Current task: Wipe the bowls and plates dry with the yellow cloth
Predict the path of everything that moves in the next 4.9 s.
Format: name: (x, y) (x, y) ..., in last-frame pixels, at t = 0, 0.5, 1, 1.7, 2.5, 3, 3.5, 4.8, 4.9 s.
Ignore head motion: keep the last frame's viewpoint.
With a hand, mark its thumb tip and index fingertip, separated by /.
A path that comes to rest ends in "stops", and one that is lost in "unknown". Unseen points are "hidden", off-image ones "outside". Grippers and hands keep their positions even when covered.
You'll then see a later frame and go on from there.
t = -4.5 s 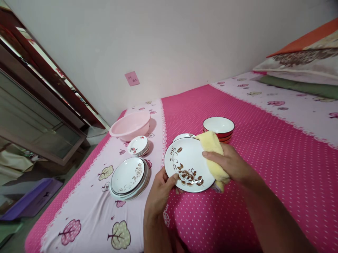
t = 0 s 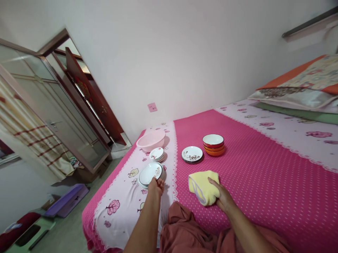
yellow cloth: (204, 186) (202, 186) (211, 177) stops
larger white plate with pale flower pattern: (151, 173) (163, 178) (191, 173) stops
left hand: (156, 172)/(158, 174) (165, 186)/(168, 186) (192, 183)/(188, 178) (190, 182)/(188, 184) (195, 182)/(189, 179) (184, 180)/(188, 183) (194, 183)/(189, 181) (192, 183)/(186, 181) (190, 183)/(185, 182)
right hand: (206, 179)/(205, 176) (203, 176)/(204, 174) (204, 170)/(204, 169) stops

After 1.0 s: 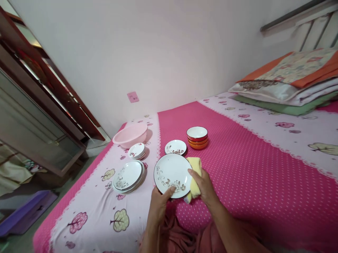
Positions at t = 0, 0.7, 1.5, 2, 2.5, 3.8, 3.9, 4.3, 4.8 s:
left hand: (174, 185)/(170, 178) (172, 183)/(171, 184) (178, 183)/(171, 179) (166, 182)/(170, 183) (177, 183)/(172, 181) (174, 184)/(168, 181) (172, 185)/(167, 182) (165, 185)/(166, 187) (176, 184)/(168, 180)

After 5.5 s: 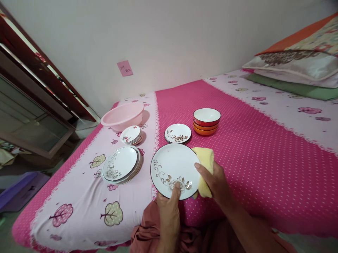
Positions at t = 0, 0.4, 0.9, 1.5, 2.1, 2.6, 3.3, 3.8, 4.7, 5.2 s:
yellow cloth: (205, 169) (206, 169) (205, 170) (202, 173) (209, 160) (192, 179) (191, 181) (195, 153) (180, 146) (167, 154)
larger white plate with pale flower pattern: (175, 171) (176, 171) (176, 172) (177, 175) (167, 176) (148, 149) (153, 153) (157, 154) (171, 158) (174, 157)
left hand: (178, 179)/(166, 171) (175, 182)/(162, 173) (179, 180)/(170, 172) (168, 177)/(168, 170) (155, 175)/(153, 166) (138, 150)/(134, 142) (129, 158)/(138, 148) (136, 156)/(143, 147) (159, 154)/(165, 146) (155, 156)/(164, 148)
right hand: (194, 162)/(194, 159) (195, 162)/(195, 159) (194, 163)/(195, 159) (193, 163)/(191, 160) (219, 151)/(213, 149) (196, 160)/(190, 165) (193, 167)/(191, 170) (194, 141)/(199, 142) (175, 142)/(174, 141) (166, 163)/(155, 155)

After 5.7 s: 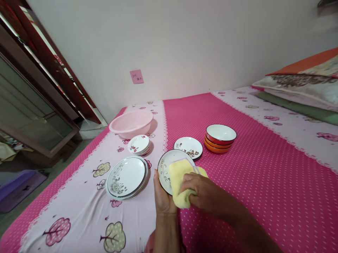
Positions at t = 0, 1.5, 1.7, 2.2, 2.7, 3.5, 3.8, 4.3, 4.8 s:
yellow cloth: (183, 180) (201, 167) (202, 162) (178, 180) (203, 160) (193, 180) (208, 160) (182, 171) (204, 164)
larger white plate with pale flower pattern: (173, 171) (181, 175) (187, 177) (185, 173) (187, 177) (181, 175) (184, 175) (194, 178) (188, 177)
left hand: (158, 168)/(172, 161) (163, 167)/(174, 160) (169, 168)/(180, 161) (164, 169)/(176, 162) (168, 168)/(179, 161) (166, 168)/(177, 161) (165, 168)/(174, 160) (172, 170)/(176, 163) (169, 168)/(180, 161)
right hand: (192, 197)/(183, 202) (202, 179)/(197, 181) (197, 167)/(190, 160) (189, 196)/(176, 193) (202, 171)/(193, 165) (203, 194)/(196, 194) (203, 171)/(196, 166) (187, 186)/(178, 184) (204, 175)/(197, 173)

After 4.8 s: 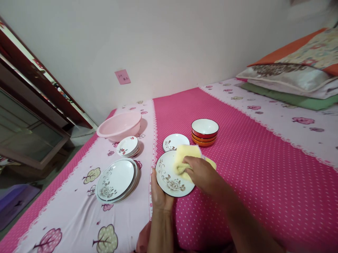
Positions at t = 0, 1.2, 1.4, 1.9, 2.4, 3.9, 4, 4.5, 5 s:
yellow cloth: (189, 160) (207, 153) (210, 146) (194, 159) (175, 172) (170, 173) (169, 174) (169, 172) (178, 153)
larger white plate with pale flower pattern: (175, 174) (174, 173) (177, 174) (176, 173) (169, 173) (164, 171) (163, 172) (165, 171) (176, 174)
left hand: (157, 167)/(167, 159) (153, 167)/(161, 160) (155, 167)/(164, 160) (156, 167)/(165, 159) (153, 169)/(164, 163) (149, 171)/(157, 164) (148, 172)/(156, 163) (146, 171)/(156, 162) (157, 169)/(165, 158)
right hand: (189, 170)/(183, 169) (211, 147)/(208, 146) (215, 140)/(215, 139) (192, 154)/(191, 151) (175, 193)/(171, 187) (184, 182)/(174, 178) (184, 186)/(172, 182) (175, 180)/(170, 187) (180, 167)/(171, 161)

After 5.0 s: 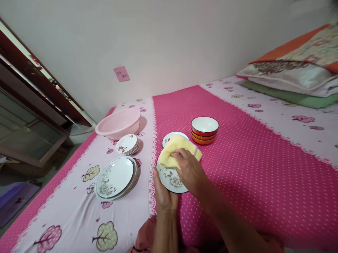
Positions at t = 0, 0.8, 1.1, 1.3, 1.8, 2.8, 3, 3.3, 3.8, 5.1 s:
yellow cloth: (177, 151) (165, 159) (177, 151) (176, 168) (165, 159) (189, 159) (185, 159) (191, 160) (179, 169) (179, 167)
larger white plate with pale flower pattern: (175, 172) (178, 169) (172, 171) (163, 168) (180, 169) (180, 178) (182, 182) (180, 181) (156, 167) (157, 166)
left hand: (156, 167)/(164, 156) (155, 167)/(160, 159) (151, 166)/(161, 156) (144, 168)/(155, 157) (157, 169)/(160, 161) (170, 169)/(173, 163) (173, 172)/(177, 167) (162, 169)/(168, 165) (139, 171)/(143, 160) (136, 170)/(137, 165)
right hand: (179, 165)/(170, 159) (166, 172)/(156, 168) (182, 165)/(171, 162) (184, 176)/(174, 178) (171, 172)/(158, 170) (186, 156)/(185, 144) (180, 170)/(179, 152) (181, 166)/(182, 154) (170, 160)/(167, 156) (170, 163)/(170, 158)

